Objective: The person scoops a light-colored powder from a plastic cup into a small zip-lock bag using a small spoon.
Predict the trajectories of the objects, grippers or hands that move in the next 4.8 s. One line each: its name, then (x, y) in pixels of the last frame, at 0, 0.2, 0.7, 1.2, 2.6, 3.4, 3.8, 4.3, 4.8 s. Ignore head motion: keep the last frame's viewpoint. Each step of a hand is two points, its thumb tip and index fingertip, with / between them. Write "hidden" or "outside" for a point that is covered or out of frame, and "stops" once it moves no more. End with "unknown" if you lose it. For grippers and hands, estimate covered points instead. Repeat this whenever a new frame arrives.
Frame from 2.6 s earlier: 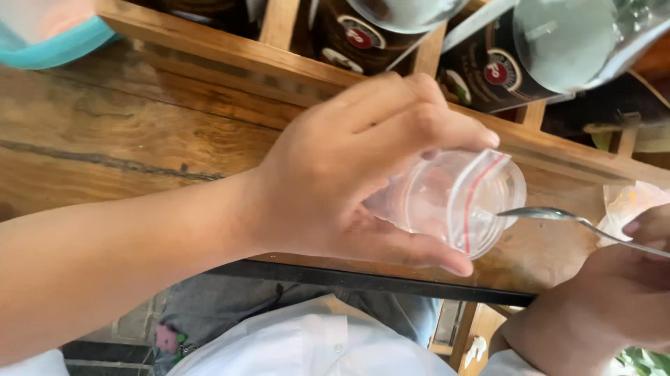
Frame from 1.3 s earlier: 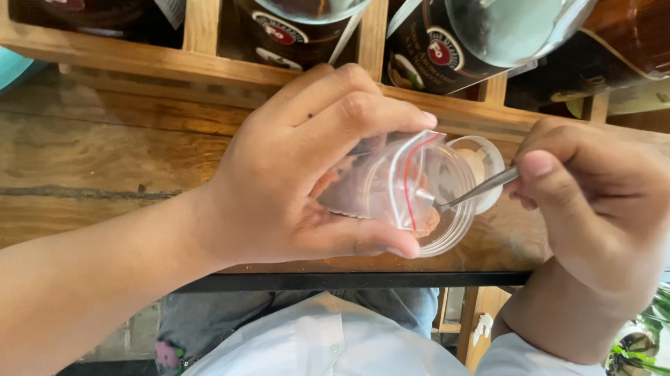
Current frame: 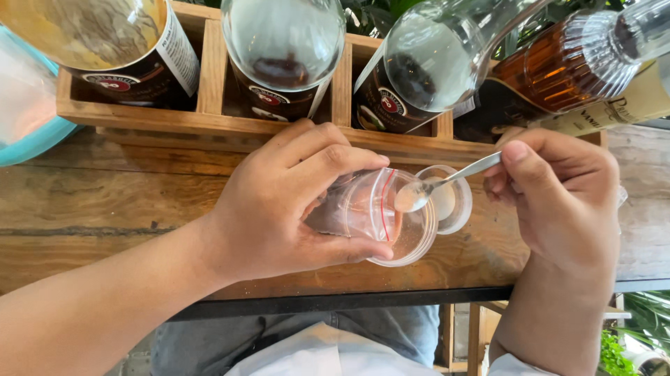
small metal spoon: (455, 176) (459, 176) (430, 205) (431, 196) (451, 196) (551, 197) (460, 191) (425, 203) (447, 191)
small clear zip-lock bag with red stripe: (356, 205) (360, 206) (361, 217) (359, 213) (362, 221) (373, 199) (321, 120) (408, 186) (406, 195)
left hand: (397, 260)/(379, 167) (394, 266)/(381, 166) (392, 273)/(385, 180) (389, 267)/(381, 176) (390, 268)/(375, 186) (384, 273)/(395, 164) (224, 61)/(393, 127) (366, 268)/(444, 165) (398, 260)/(431, 168)
right hand: (510, 144)/(497, 161) (526, 154)/(506, 173) (467, 201)/(461, 210) (473, 193)/(471, 191) (478, 194)/(475, 184) (669, 178)/(627, 199) (492, 195)/(506, 193) (444, 203)/(449, 209) (494, 157)/(485, 187)

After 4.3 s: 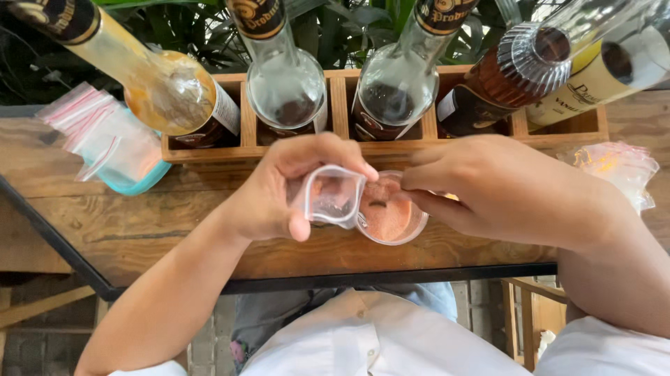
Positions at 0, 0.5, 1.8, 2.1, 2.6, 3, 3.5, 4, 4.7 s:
small metal spoon: (396, 200) (420, 189) (439, 172) (440, 170) (442, 169) (449, 164) (451, 171) (453, 168) (420, 181)
small clear zip-lock bag with red stripe: (329, 195) (349, 198) (361, 199) (364, 201) (366, 202) (367, 204) (368, 205) (368, 204) (374, 207)
left hand: (297, 235)/(362, 179) (331, 234)/(378, 177) (385, 237)/(385, 162) (386, 238)/(386, 166) (389, 232)/(387, 167) (390, 235)/(384, 173) (392, 234)/(387, 172) (392, 238)/(386, 172) (395, 244)/(389, 175)
right hand: (407, 198)/(417, 202) (449, 159)/(452, 183) (475, 138)/(475, 160) (475, 135)/(478, 160) (480, 135)/(481, 160) (484, 128)/(487, 154) (487, 135)/(487, 159) (494, 133)/(491, 156) (448, 178)/(453, 184)

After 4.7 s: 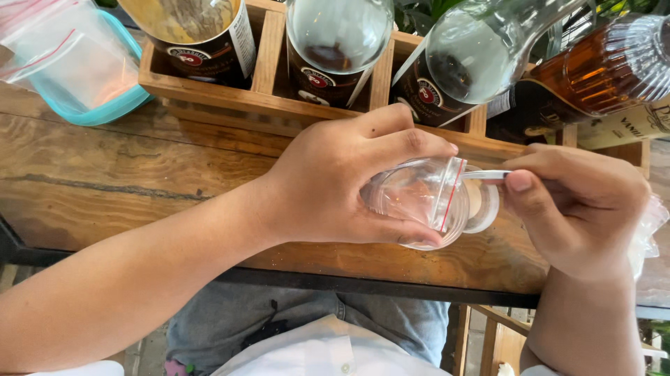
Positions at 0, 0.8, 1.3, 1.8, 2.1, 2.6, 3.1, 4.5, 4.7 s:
small metal spoon: (466, 175) (469, 173) (471, 176) (472, 166) (471, 183) (579, 166) (446, 195) (477, 177) (477, 171)
small clear zip-lock bag with red stripe: (419, 193) (414, 185) (415, 185) (417, 193) (418, 197) (421, 145) (368, 108) (389, 119) (403, 127)
left hand: (436, 245)/(450, 155) (433, 230)/(439, 150) (429, 225)/(434, 146) (432, 243)/(451, 156) (434, 241)/(443, 157) (388, 160)/(448, 139) (315, 33)/(453, 94) (342, 92)/(460, 114) (365, 137)/(454, 127)
right hand: (512, 175)/(502, 186) (513, 174)/(509, 165) (522, 183)/(511, 170) (518, 175)/(514, 177) (521, 190)/(505, 176) (661, 166)/(619, 191) (484, 179)/(491, 200) (537, 138)/(524, 170) (539, 135)/(526, 168)

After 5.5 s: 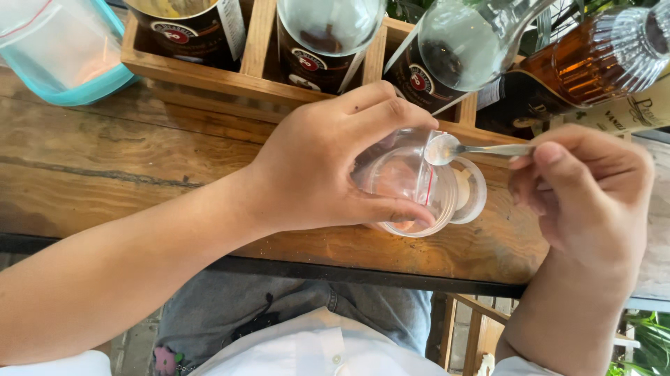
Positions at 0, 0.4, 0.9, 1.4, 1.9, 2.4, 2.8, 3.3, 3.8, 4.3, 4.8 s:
small metal spoon: (479, 149) (482, 151) (444, 187) (465, 201) (453, 172) (442, 189) (443, 196) (451, 201) (473, 204) (463, 205) (463, 217)
small clear zip-lock bag with red stripe: (398, 169) (399, 158) (409, 168) (412, 168) (403, 165) (410, 159) (395, 130) (397, 148) (406, 179) (378, 179) (363, 172)
left hand: (429, 222)/(428, 132) (433, 220)/(423, 123) (432, 224)/(427, 133) (434, 230)/(427, 129) (428, 237)/(432, 123) (420, 210)/(440, 118) (418, 180)/(428, 87) (419, 190)/(435, 109) (418, 237)/(435, 146) (394, 225)/(408, 144) (379, 219)/(391, 147)
right hand: (543, 147)/(520, 159) (553, 149)/(534, 162) (491, 194)/(483, 177) (532, 216)/(514, 186) (500, 166)/(492, 186) (467, 198)/(464, 202) (471, 185)/(473, 219) (500, 207)/(487, 229) (531, 211)/(511, 239) (522, 211)/(502, 241) (522, 221)/(505, 250)

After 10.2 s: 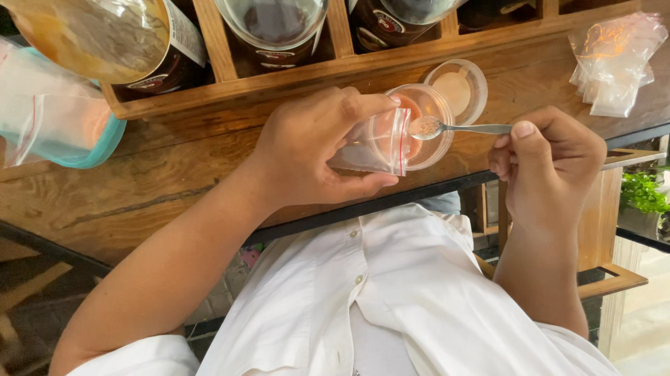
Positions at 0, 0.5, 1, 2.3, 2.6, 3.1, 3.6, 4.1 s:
small metal spoon: (464, 128) (428, 131) (425, 136) (427, 141) (433, 145) (427, 140) (422, 135) (439, 129)
left hand: (399, 174)/(393, 108) (401, 171)/(396, 107) (400, 170)/(396, 109) (399, 169)/(395, 108) (402, 172)/(394, 111) (403, 173)/(395, 111) (403, 175)/(399, 118) (402, 161)/(393, 106)
right hand: (521, 121)/(508, 148) (489, 129)/(474, 150) (484, 134)/(473, 159) (482, 145)/(473, 148) (489, 153)/(477, 148) (489, 144)/(482, 166) (476, 130)/(475, 152) (495, 111)/(482, 137)

